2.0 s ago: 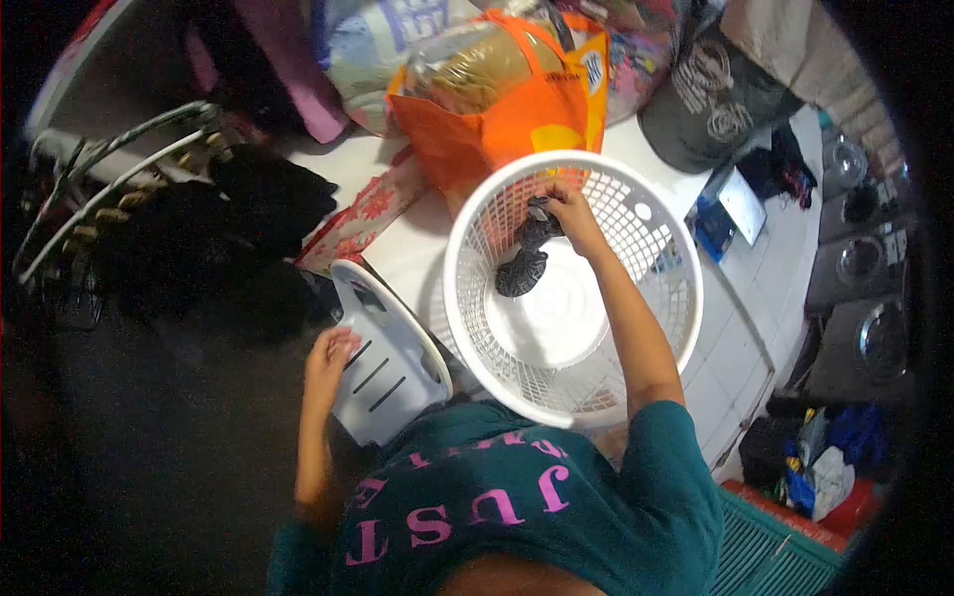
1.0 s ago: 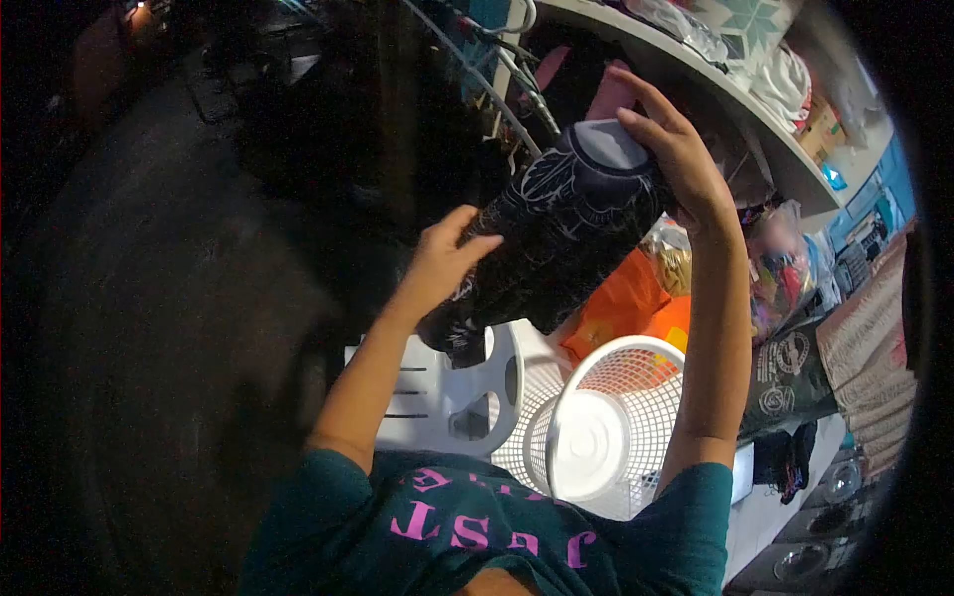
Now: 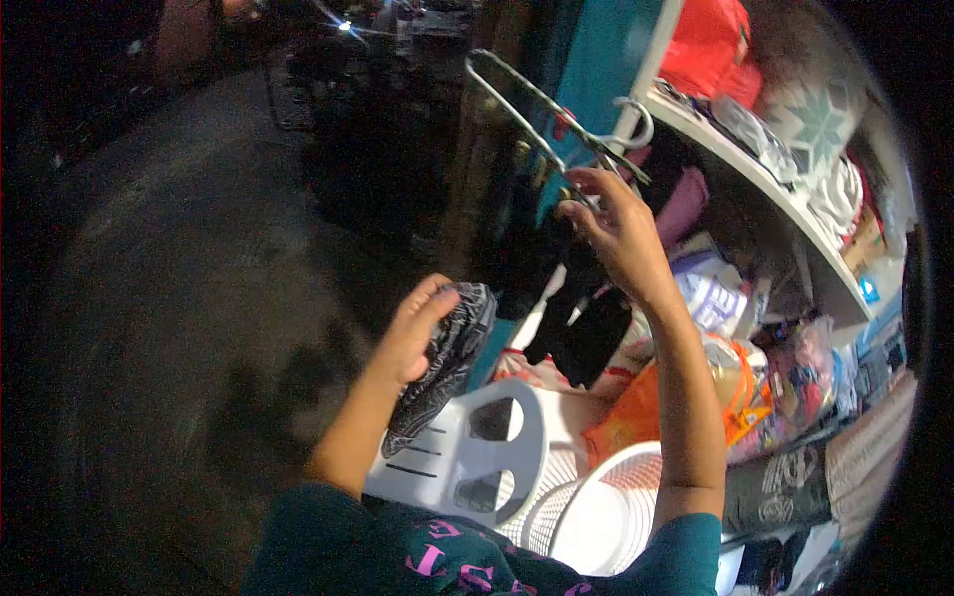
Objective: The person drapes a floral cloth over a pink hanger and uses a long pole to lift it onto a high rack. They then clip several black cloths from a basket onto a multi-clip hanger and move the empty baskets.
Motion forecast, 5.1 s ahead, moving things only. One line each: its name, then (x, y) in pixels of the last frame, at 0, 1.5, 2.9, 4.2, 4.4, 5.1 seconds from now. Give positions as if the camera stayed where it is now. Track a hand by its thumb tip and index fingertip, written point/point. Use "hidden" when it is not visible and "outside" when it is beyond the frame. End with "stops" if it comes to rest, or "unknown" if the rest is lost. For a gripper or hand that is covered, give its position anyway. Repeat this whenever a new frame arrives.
black patterned cloth: (447, 355) (529, 347) (454, 299) (466, 296) (478, 292) (463, 301)
white multi-clip hanger: (563, 146) (566, 184) (567, 154) (555, 169) stops
left hand: (452, 294)/(455, 294) (503, 278)/(499, 273) (473, 214)/(474, 210) (493, 214)/(502, 209) (498, 212)/(505, 201) (375, 298)/(380, 275)
right hand: (571, 206)/(579, 182) (527, 327)/(524, 306) (511, 167)/(515, 126) (527, 189)/(527, 170) (527, 194)/(524, 167) (440, 174)/(441, 157)

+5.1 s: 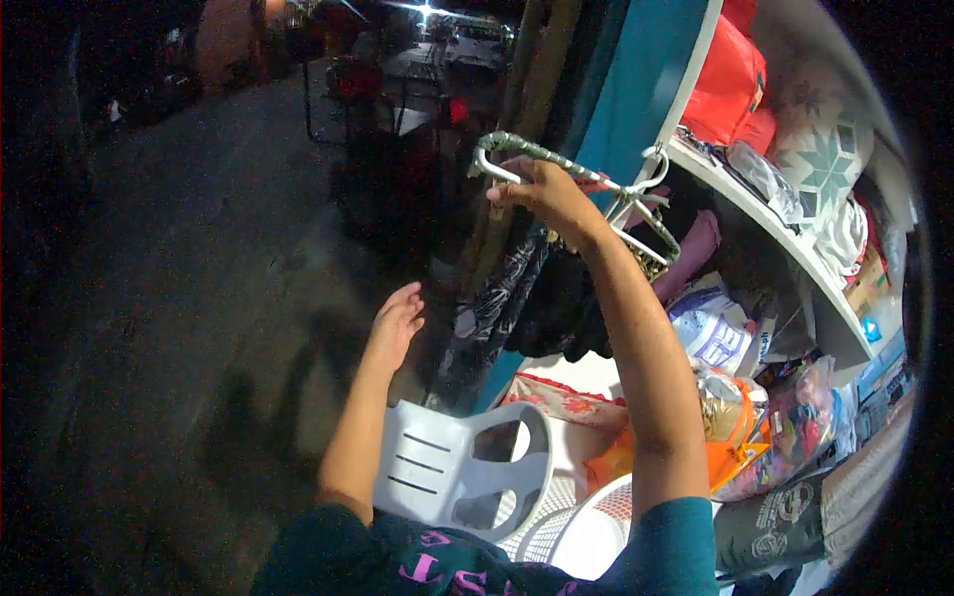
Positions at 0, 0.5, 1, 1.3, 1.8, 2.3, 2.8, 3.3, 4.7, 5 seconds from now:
black patterned cloth: (492, 316) (512, 342) (491, 319) (487, 316) (494, 329) (433, 288) (424, 192) (424, 192) hidden hidden
white multi-clip hanger: (589, 201) (595, 211) (591, 208) (593, 211) (596, 220) (618, 212) stops
round white laundry basket: (599, 536) (599, 536) (599, 536) (599, 536) (599, 536) (599, 536) (611, 563) outside outside outside
left hand: (410, 305)/(416, 284) (515, 331)/(508, 327) (434, 300)/(439, 291) (483, 250)/(483, 243) (488, 238)/(490, 238) (482, 322)/(468, 298) (565, 509)/(558, 480) outside outside outside
right hand: (494, 194)/(493, 180) (500, 216)/(499, 195) (499, 218)/(501, 200) (502, 214)/(509, 199) (506, 221)/(520, 207) (677, 438)/(692, 419) outside outside outside outside

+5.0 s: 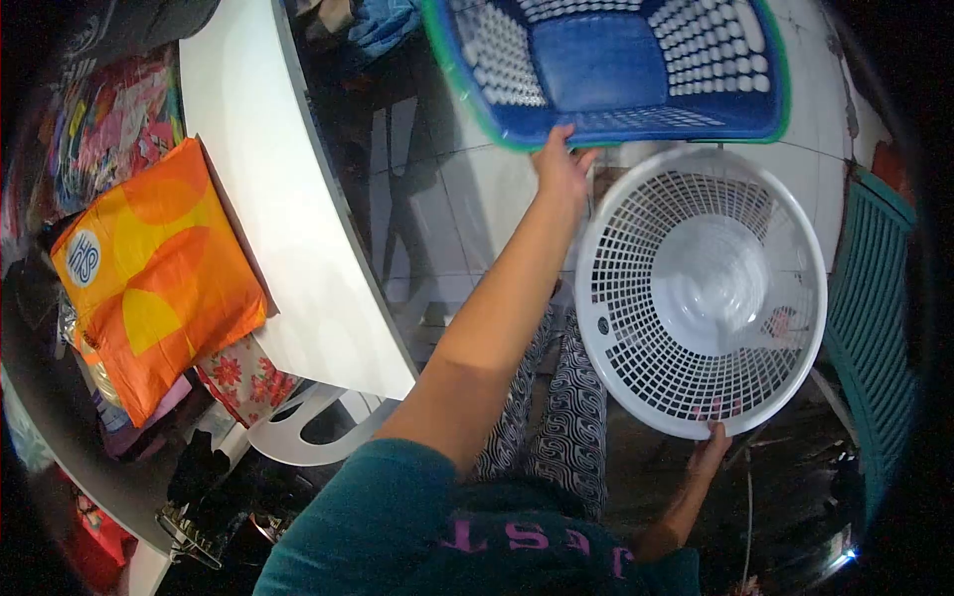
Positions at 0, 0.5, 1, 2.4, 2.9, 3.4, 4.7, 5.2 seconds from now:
round white laundry basket: (702, 291) (606, 222) (448, 191) (351, 133) hidden hidden hidden hidden
blue basket with green rim: (604, 60) (649, 43) (611, 38) (488, 145) (407, 138) (415, 131) stops
left hand: (567, 129)/(567, 129) (607, 69)/(586, 63) (593, 48)/(509, 18) (542, 276)/(543, 238) (432, 226)/(423, 214) (388, 273)/(393, 267) unknown
right hand: (713, 423)/(730, 410) (647, 344)/(661, 325) (541, 272)/(550, 259) (570, 227)/(611, 210) (705, 407)/(706, 395) (838, 366)/(826, 370) unknown

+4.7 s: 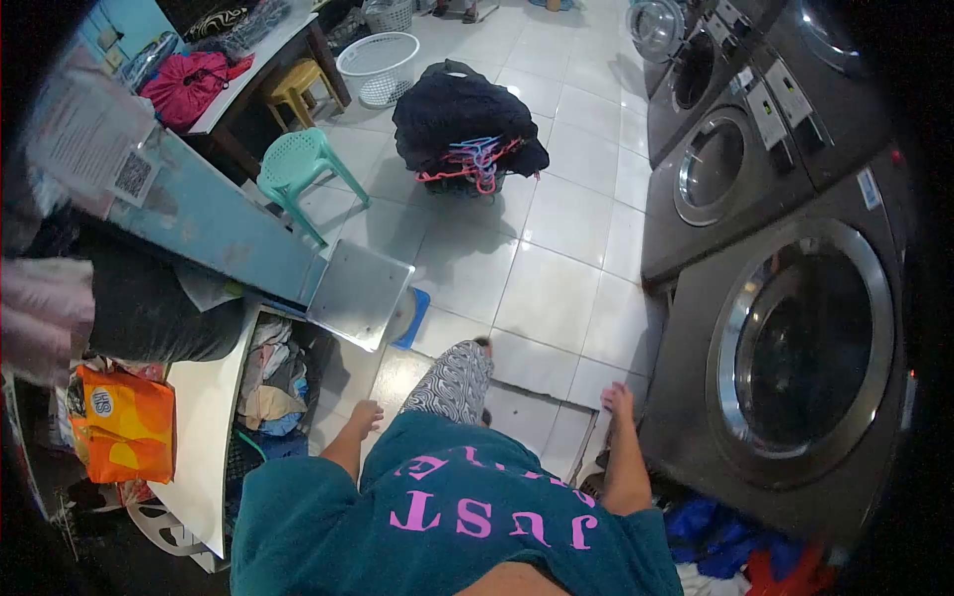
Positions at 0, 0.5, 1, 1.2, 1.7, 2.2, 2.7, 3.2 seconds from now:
left hand: (381, 405)/(381, 401) (448, 231)/(444, 232) (508, 151)/(508, 151) (511, 142)/(510, 142) (498, 50)/(497, 52) (484, 25)/(479, 33) (436, 26)/(433, 32) (429, 38)/(419, 49)
right hand: (613, 389)/(611, 385) (632, 301)/(627, 304) (673, 146)/(671, 148) (645, 81)/(642, 83) (624, 76)/(626, 80) (541, 2)/(545, 4) (433, 4)/(431, 6) (403, 49)/(397, 55)

